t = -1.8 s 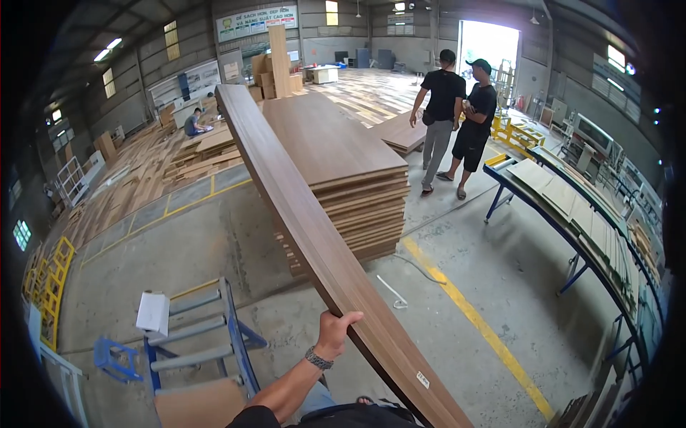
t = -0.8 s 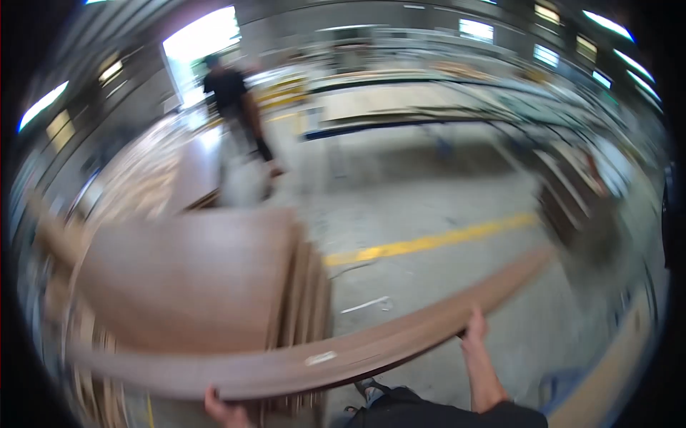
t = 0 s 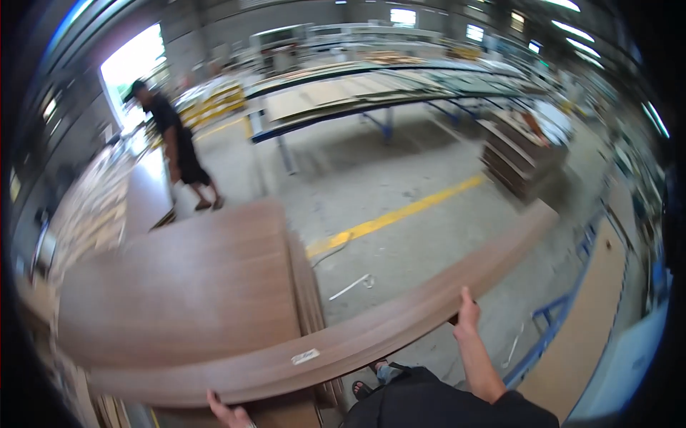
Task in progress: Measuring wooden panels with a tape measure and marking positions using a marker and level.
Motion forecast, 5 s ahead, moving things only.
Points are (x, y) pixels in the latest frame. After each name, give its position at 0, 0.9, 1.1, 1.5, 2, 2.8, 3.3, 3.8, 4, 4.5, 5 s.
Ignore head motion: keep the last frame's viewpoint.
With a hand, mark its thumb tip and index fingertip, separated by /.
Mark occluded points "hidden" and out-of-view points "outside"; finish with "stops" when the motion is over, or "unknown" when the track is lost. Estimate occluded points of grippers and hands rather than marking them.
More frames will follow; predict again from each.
long wooden plank: (338, 348) (364, 321) (376, 300) (376, 288) (451, 260) (551, 253) (565, 233) (579, 233) (584, 227) (596, 228) (600, 241)
left hand: (216, 400)/(209, 389) (218, 391)/(215, 380) (265, 355)/(262, 349) (320, 319)/(312, 322) (449, 283)/(434, 295) (556, 286)/(547, 292) (569, 252)/(560, 255) (570, 210)/(565, 211) (579, 214)/(573, 215) (583, 206)/(581, 209) (599, 245)/(602, 249)
right hand: (460, 287)/(454, 292) (451, 274)/(445, 276) (481, 243)/(472, 245) (487, 214)/(480, 217) (489, 189)/(484, 193) (537, 172)/(541, 176) (546, 168)/(544, 172) (579, 162)/(571, 163) (561, 168)/(560, 166) (574, 186)/(568, 188) (584, 209)/(577, 210)

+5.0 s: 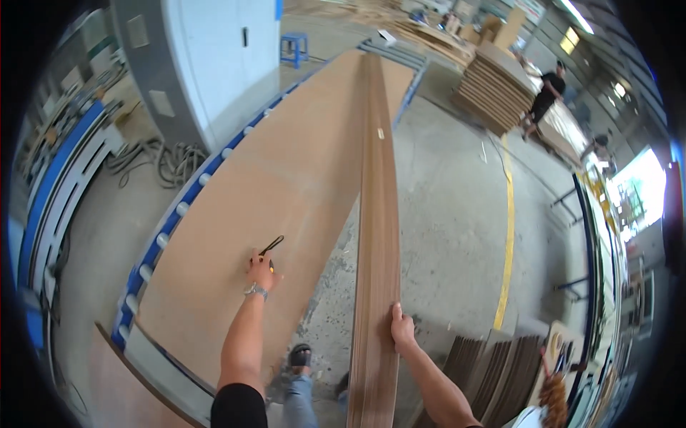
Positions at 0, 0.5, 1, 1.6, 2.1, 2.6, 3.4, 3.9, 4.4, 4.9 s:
long wooden plank: (377, 160) (318, 163) (370, 78) stops
yellow and black tape measure: (264, 264) (197, 296) hidden hidden hidden hidden hidden hidden hidden hidden
roll of masking tape: hidden hidden (559, 344) (559, 344) (580, 293) (579, 190) (557, 133) (557, 114) (546, 87) (529, 69)
blue marker: hidden hidden (569, 363) (564, 358) (603, 305) (598, 189) (571, 133) (568, 117) (552, 88) (531, 68)
left hand: (275, 272)/(267, 251) (205, 301)/(192, 285) (259, 294)/(249, 273) (549, 339)/(556, 336) (573, 294)/(575, 293) (574, 193)/(574, 192) (557, 136)/(554, 136) (559, 115)/(556, 114) (548, 88)/(546, 87) (532, 69)/(531, 67)
right hand: (396, 303)/(396, 317) (267, 305)/(271, 312) outside (552, 361)/(550, 362) (589, 310)/(586, 309) (586, 196)/(585, 198) (563, 137)/(563, 138) (562, 120)/(562, 121) (546, 90)/(546, 91) (528, 70)/(528, 70)

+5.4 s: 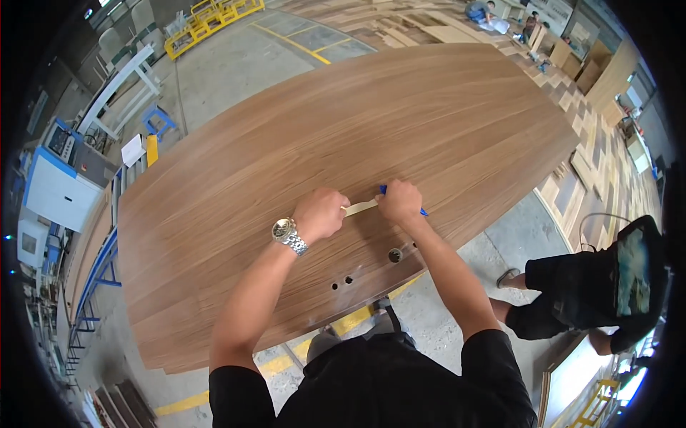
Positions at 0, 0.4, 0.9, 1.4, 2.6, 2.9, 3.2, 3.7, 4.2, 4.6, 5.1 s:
roll of masking tape: (334, 210) (339, 212) (342, 214) (344, 208) (256, 278) (256, 280) (256, 280) (254, 280) (254, 281) (256, 303) (200, 387)
blue marker: (401, 199) (401, 218) (415, 222) (402, 220) (408, 192) (393, 197) (391, 200) (399, 199) (416, 198) (393, 258) (204, 365)
left hand: (343, 213)/(346, 208) (343, 215)/(348, 211) (343, 218)/(348, 214) (351, 211)/(347, 209) (277, 282)/(270, 271) (276, 283)/(270, 272) (275, 282)/(269, 271) (274, 283)/(268, 272) (275, 282)/(268, 271) (269, 320)/(261, 312) (202, 401)/(194, 395)
right hand: (382, 197)/(395, 193) (384, 214)/(379, 195) (397, 219)/(379, 200) (381, 220)/(368, 203) (389, 190)/(389, 188) (373, 203)/(377, 201) (373, 205)/(376, 203) (381, 202)/(385, 200) (393, 197)/(397, 193) (375, 251)/(378, 243) (198, 359)/(191, 354)

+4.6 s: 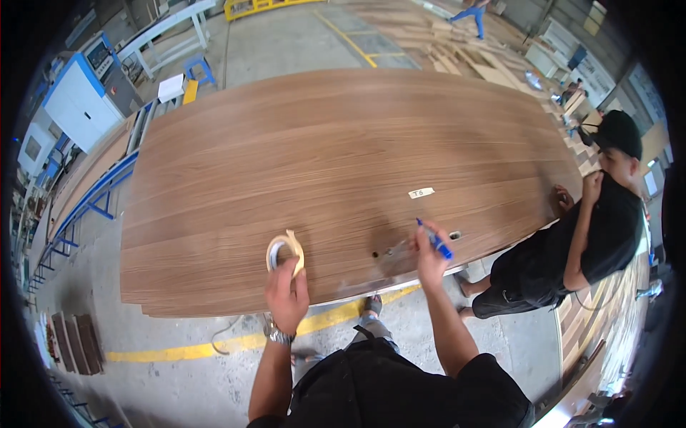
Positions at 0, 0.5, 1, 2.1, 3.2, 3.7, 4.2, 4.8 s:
long wooden plank: (86, 177) (86, 177) (86, 177) (86, 177) (86, 177) (86, 177) (78, 201) (74, 208)
roll of masking tape: (284, 255) (170, 342) hidden (82, 292) (54, 248) (48, 232) (52, 221) (52, 225)
blue marker: (435, 240) (190, 315) (140, 257) (88, 220) (62, 203) (71, 186) (72, 186) (64, 193)
left hand: (301, 272)/(296, 261) (178, 352)/(171, 344) (141, 379)/(143, 379) (83, 290)/(85, 290) (55, 248)/(56, 247) (50, 231)/(50, 231) (56, 217)/(54, 217) (55, 224)/(54, 223)
right hand: (421, 229)/(424, 224) (197, 301)/(192, 292) (156, 259)/(159, 244) (94, 223)/(95, 219) (67, 205)/(67, 202) (75, 189)/(76, 183) (76, 189)/(77, 183) (70, 200)/(71, 194)

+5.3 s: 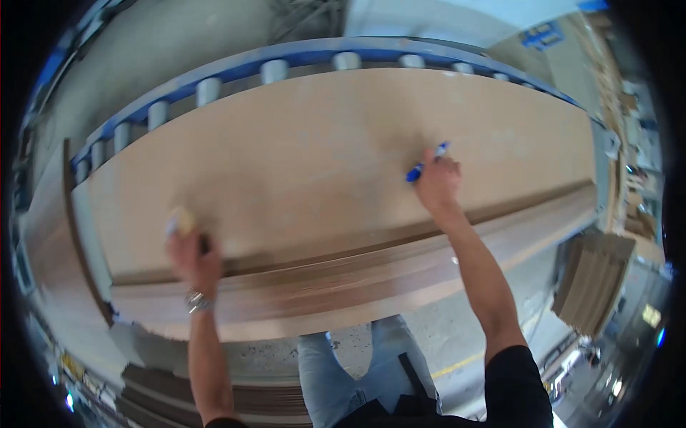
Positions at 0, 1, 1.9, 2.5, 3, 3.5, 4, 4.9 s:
yellow and black tape measure: (200, 244) (269, 311) hidden hidden (177, 421) outside outside (420, 405)
roll of masking tape: (181, 225) (238, 198) stops
thin black pen: hidden hidden hidden hidden hidden hidden outside (149, 347)
left hand: (204, 239)/(194, 227) (291, 321)/(262, 305) (333, 385)/(331, 376) outside outside outside outside (123, 322)/(126, 319)
right hand: (429, 174)/(431, 156) (382, 272)/(380, 250) (336, 409)/(328, 417) (232, 424)/(236, 424) (175, 426)/(174, 420) outside outside (441, 345)/(441, 340)

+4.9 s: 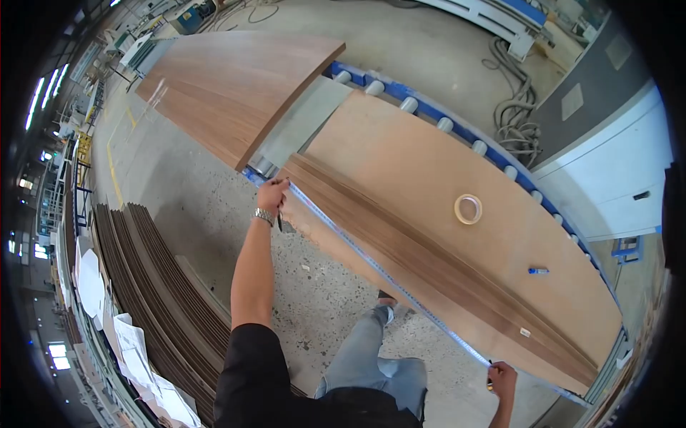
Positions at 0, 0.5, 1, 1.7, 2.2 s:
yellow and black tape measure: (493, 379) (488, 290) (487, 299) (537, 331) (543, 332)
thin black pen: (279, 217) hidden hidden (374, 228) (492, 282)
left hand: (288, 180)/(288, 183) (284, 164)/(280, 167) (261, 166)/(258, 168) (371, 206)/(377, 206) (495, 277)/(493, 280)
right hand: (493, 371)/(493, 369) (493, 307)/(495, 307) (482, 298)/(487, 299) (535, 325)/(538, 323) (540, 328)/(543, 326)

